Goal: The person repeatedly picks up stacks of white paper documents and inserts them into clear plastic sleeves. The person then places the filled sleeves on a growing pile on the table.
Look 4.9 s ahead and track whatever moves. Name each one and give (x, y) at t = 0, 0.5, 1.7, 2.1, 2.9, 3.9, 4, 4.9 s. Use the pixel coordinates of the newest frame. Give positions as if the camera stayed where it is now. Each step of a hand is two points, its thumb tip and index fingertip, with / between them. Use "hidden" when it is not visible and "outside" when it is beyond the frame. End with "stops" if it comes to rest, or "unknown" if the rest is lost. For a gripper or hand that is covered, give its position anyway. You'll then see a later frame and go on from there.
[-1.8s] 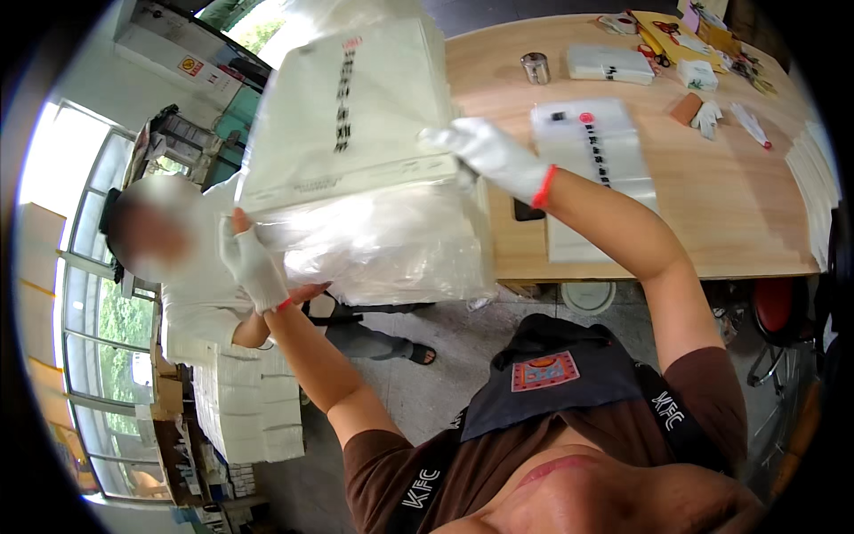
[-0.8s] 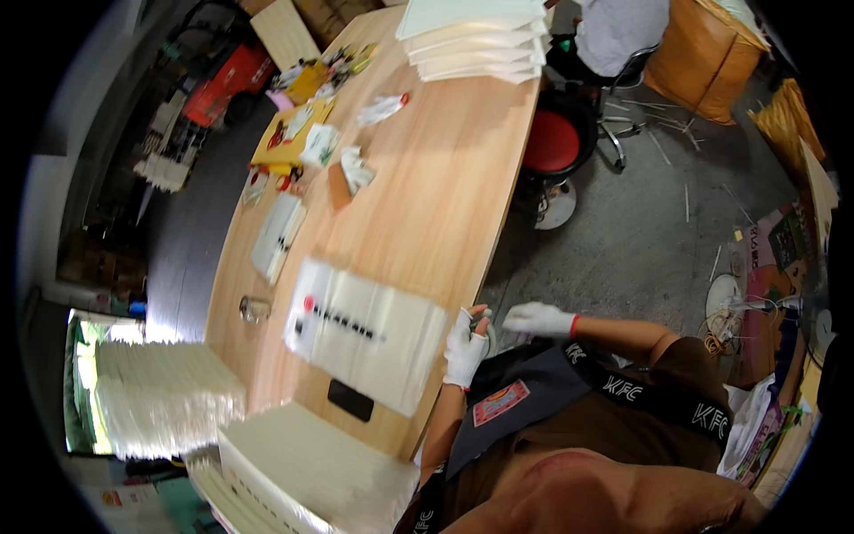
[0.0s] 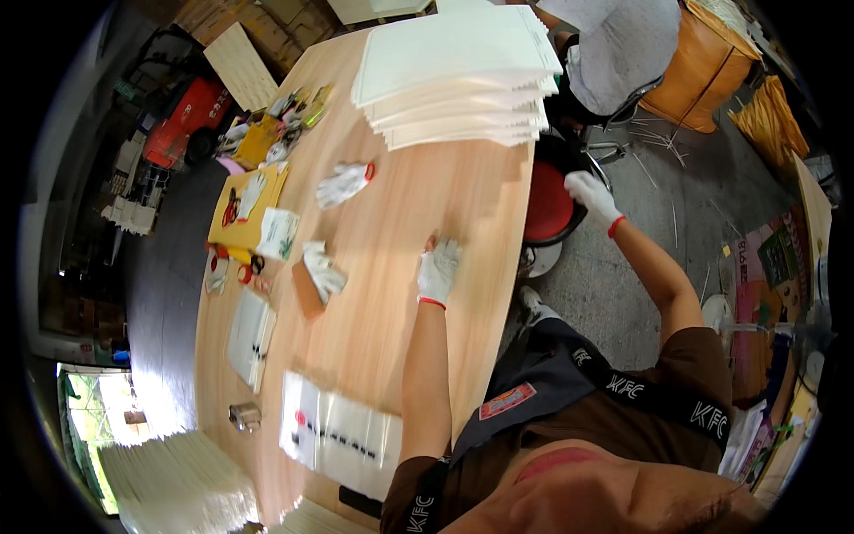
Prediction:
large staggered paper stack: (456, 73) (460, 99) (442, 248) (432, 301) (428, 372) stops
clear printed plastic sleeve: (342, 434) (342, 434) (342, 434) (342, 434) (362, 436) (371, 449) (373, 451) (386, 452)
left hand: (425, 244)/(435, 232) (424, 156)/(432, 153) (395, 283)/(403, 268) (393, 356)/(388, 345) (415, 458)/(413, 455) (333, 478)/(322, 472) (337, 484)/(325, 477) (347, 498)/(334, 487)
right hand: (571, 178)/(566, 182) (561, 87)/(550, 90) (577, 215)/(568, 210) (548, 242)/(539, 235) (560, 361)/(552, 356) (443, 428)/(452, 417) (450, 426)/(459, 413) (437, 434)/(434, 413)

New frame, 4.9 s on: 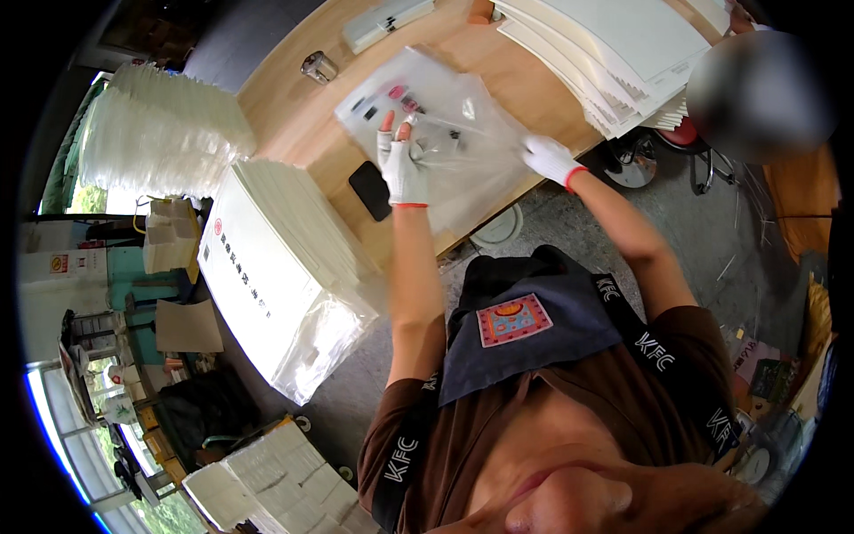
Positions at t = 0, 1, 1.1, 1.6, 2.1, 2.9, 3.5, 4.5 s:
clear printed plastic sleeve: (454, 144) (504, 116) (506, 115) (444, 144) (449, 136) (407, 189) (371, 164) (459, 187)
white paper bundle: hidden (619, 15) (620, 15) (587, 99) (562, 105) (498, 157) (466, 186) (468, 199)
left hand: (405, 126)/(398, 113) (545, 118)/(544, 105) (554, 111)/(554, 99) (475, 96)/(489, 97) (481, 129)/(469, 98) (361, 164)/(367, 138) (477, 243)/(476, 221) (451, 269)/(445, 272)
right hand: (517, 157)/(522, 145) (655, 101)/(646, 74) (655, 95)/(645, 71) (658, 131)/(661, 97) (587, 150)/(590, 140) (569, 205)/(564, 186) (512, 187)/(515, 174) (549, 210)/(556, 202)

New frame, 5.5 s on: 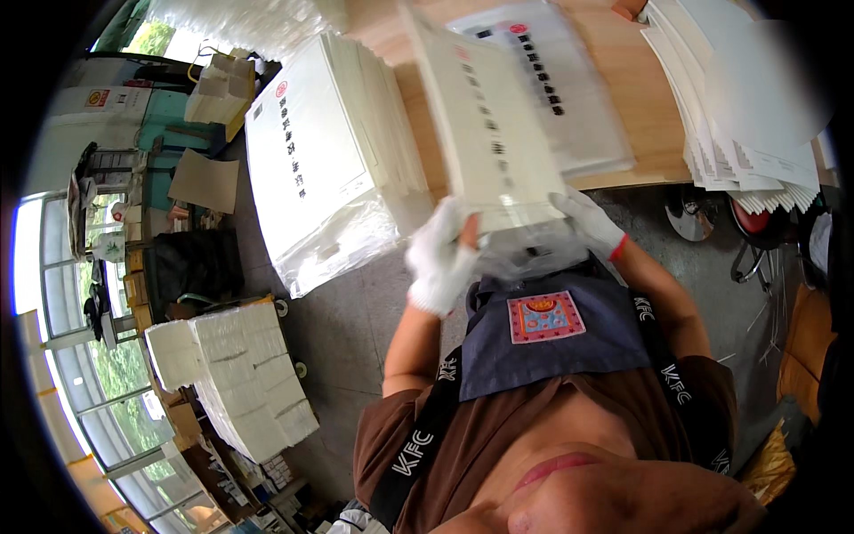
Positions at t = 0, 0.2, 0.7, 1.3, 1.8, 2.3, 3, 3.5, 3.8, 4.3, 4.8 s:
clear printed plastic sleeve: (491, 133) (313, 131) (309, 152) stops
white paper bundle: (491, 127) (309, 121) (308, 144) stops
clear printed plastic sleeve: (567, 87) (567, 87) (567, 87) (585, 102) (587, 100) (679, 128) (676, 135) (671, 126) (753, 189) (631, 119) (684, 122)
white paper bundle: hidden hidden hidden hidden hidden hidden (766, 95) (707, 145) (707, 112) (611, 159) (609, 184)
left hand: (468, 219)/(459, 207) (251, 244)/(250, 225) (431, 250)/(437, 246) (569, 147)/(566, 143) (512, 59)/(511, 54) (629, 196)/(639, 188) (672, 120)/(671, 114) (628, 98)/(638, 105) (663, 220)/(673, 146) (580, 103)/(595, 86) (566, 224)/(584, 214)
right hand: (557, 194)/(539, 185) (417, 156)/(426, 164) (489, 257)/(496, 249) (594, 208)/(589, 212) (574, 137)/(577, 134) (551, 120)/(546, 109) (757, 167)/(760, 148) (754, 205)/(776, 186) (683, 177)/(697, 152) (656, 209)/(667, 205) (640, 212)/(639, 213)

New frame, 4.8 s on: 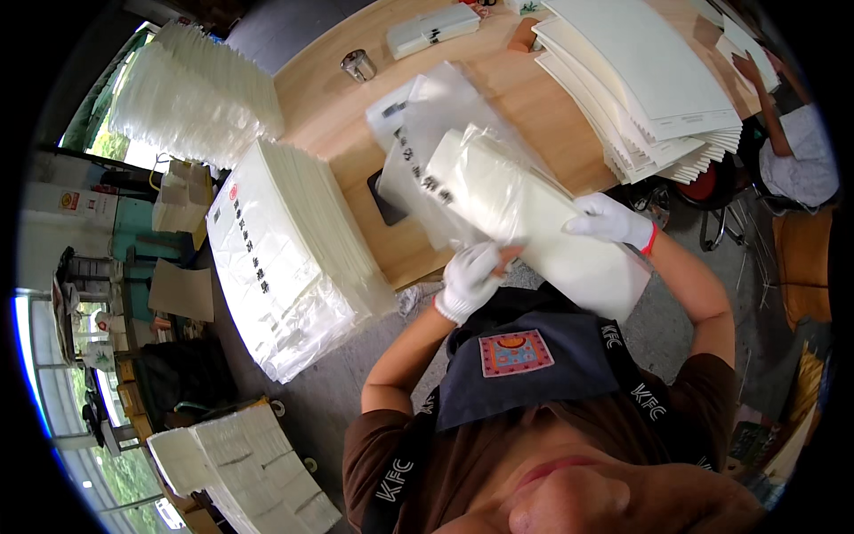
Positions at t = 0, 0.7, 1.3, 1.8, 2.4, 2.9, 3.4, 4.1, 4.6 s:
clear printed plastic sleeve: (447, 167) (439, 177) (457, 160) (462, 181) (479, 227) (466, 201) (334, 209) (263, 255) (263, 255)
white paper bundle: (534, 216) (515, 212) (472, 171) (476, 208) (479, 222) (465, 188) (333, 200) (261, 248) (261, 248)
clear printed plastic sleeve: hidden hidden hidden hidden (446, 116) (446, 116) (446, 116) (446, 116) (469, 159)
left hand: (500, 267)/(513, 252) (474, 187)/(486, 164) (541, 215)/(555, 195) (444, 247)/(441, 240) (453, 332)/(448, 327) (439, 321)/(435, 312) (306, 332)/(282, 322) (449, 284)/(443, 275) (493, 197)/(488, 198)
right hand: (569, 231)/(571, 232) (565, 247)/(566, 239) (501, 217)/(496, 197) (532, 202)/(525, 176) (564, 311)/(553, 283) (587, 267)/(580, 261) (420, 221)/(412, 228) (485, 285)/(492, 293) (533, 227)/(528, 237)

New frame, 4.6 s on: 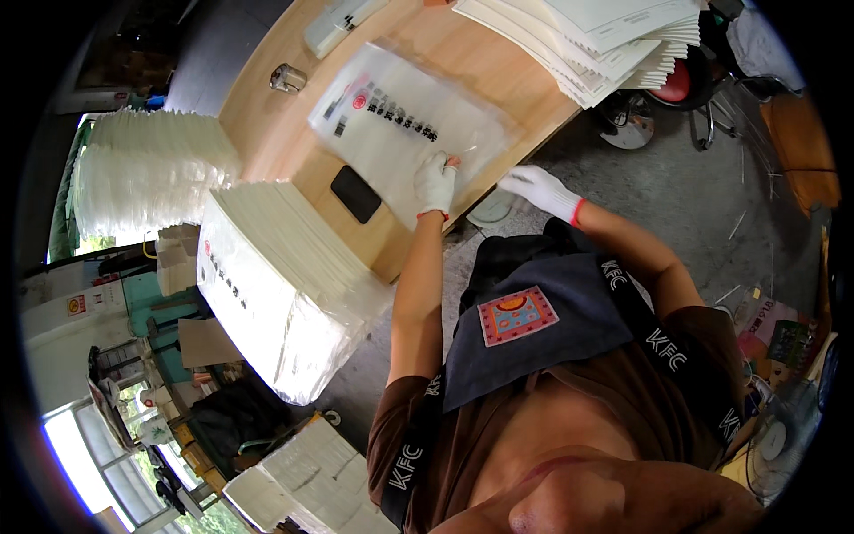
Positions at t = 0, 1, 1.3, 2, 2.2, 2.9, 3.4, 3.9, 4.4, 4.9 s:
clear printed plastic sleeve: (411, 136) (396, 140) (429, 138) (424, 167) (412, 178) (387, 202) (384, 236) (354, 171) (394, 146) (422, 159)
white paper bundle: hidden hidden outside (547, 42) (534, 71) (488, 181) (447, 146) (493, 168) (433, 156) (453, 189)
left hand: (457, 161)/(452, 164) (471, 153)/(471, 143) (475, 124)/(478, 119) (479, 64)/(488, 57) (455, 90)/(468, 80) (421, 168)/(417, 126) (303, 189)/(301, 149) (449, 245)/(443, 225) (490, 172)/(496, 158) (419, 241)/(415, 241)
right hand: (504, 181)/(503, 192) (441, 167)/(431, 158) (601, 55)/(593, 33) (598, 102)/(585, 59) (625, 88)/(609, 49) (564, 182)/(568, 170) (532, 187)/(522, 162) (516, 164)/(511, 168) (460, 186)/(448, 157) (531, 179)/(532, 167)

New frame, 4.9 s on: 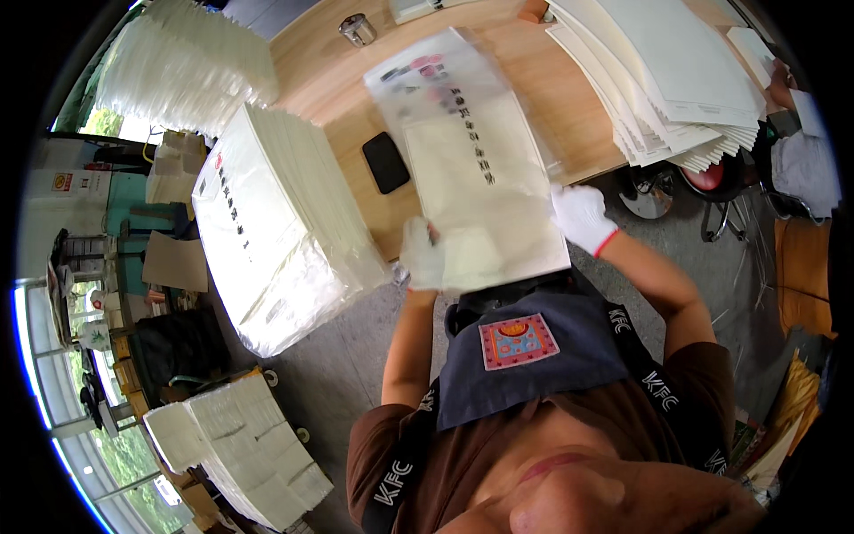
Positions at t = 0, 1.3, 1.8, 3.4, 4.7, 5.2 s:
clear printed plastic sleeve: (470, 154) (266, 187) (255, 230) stops
white paper bundle: (483, 194) (259, 177) (253, 221) stops
clear printed plastic sleeve: hidden (456, 132) (456, 132) (478, 142) (554, 126) (535, 170)
white paper bundle: hidden hidden hidden hidden (683, 57) (600, 125)
left hand: (434, 231)/(430, 230) (235, 323)/(234, 318) (365, 299)/(362, 296) (434, 143)/(441, 134) (596, 114)/(597, 109) (553, 145)/(549, 115)
right hand: (558, 210)/(564, 199) (380, 201)/(369, 203) (419, 296)/(421, 288) (519, 179)/(529, 186) (675, 119)/(668, 98) (654, 169)/(653, 127)

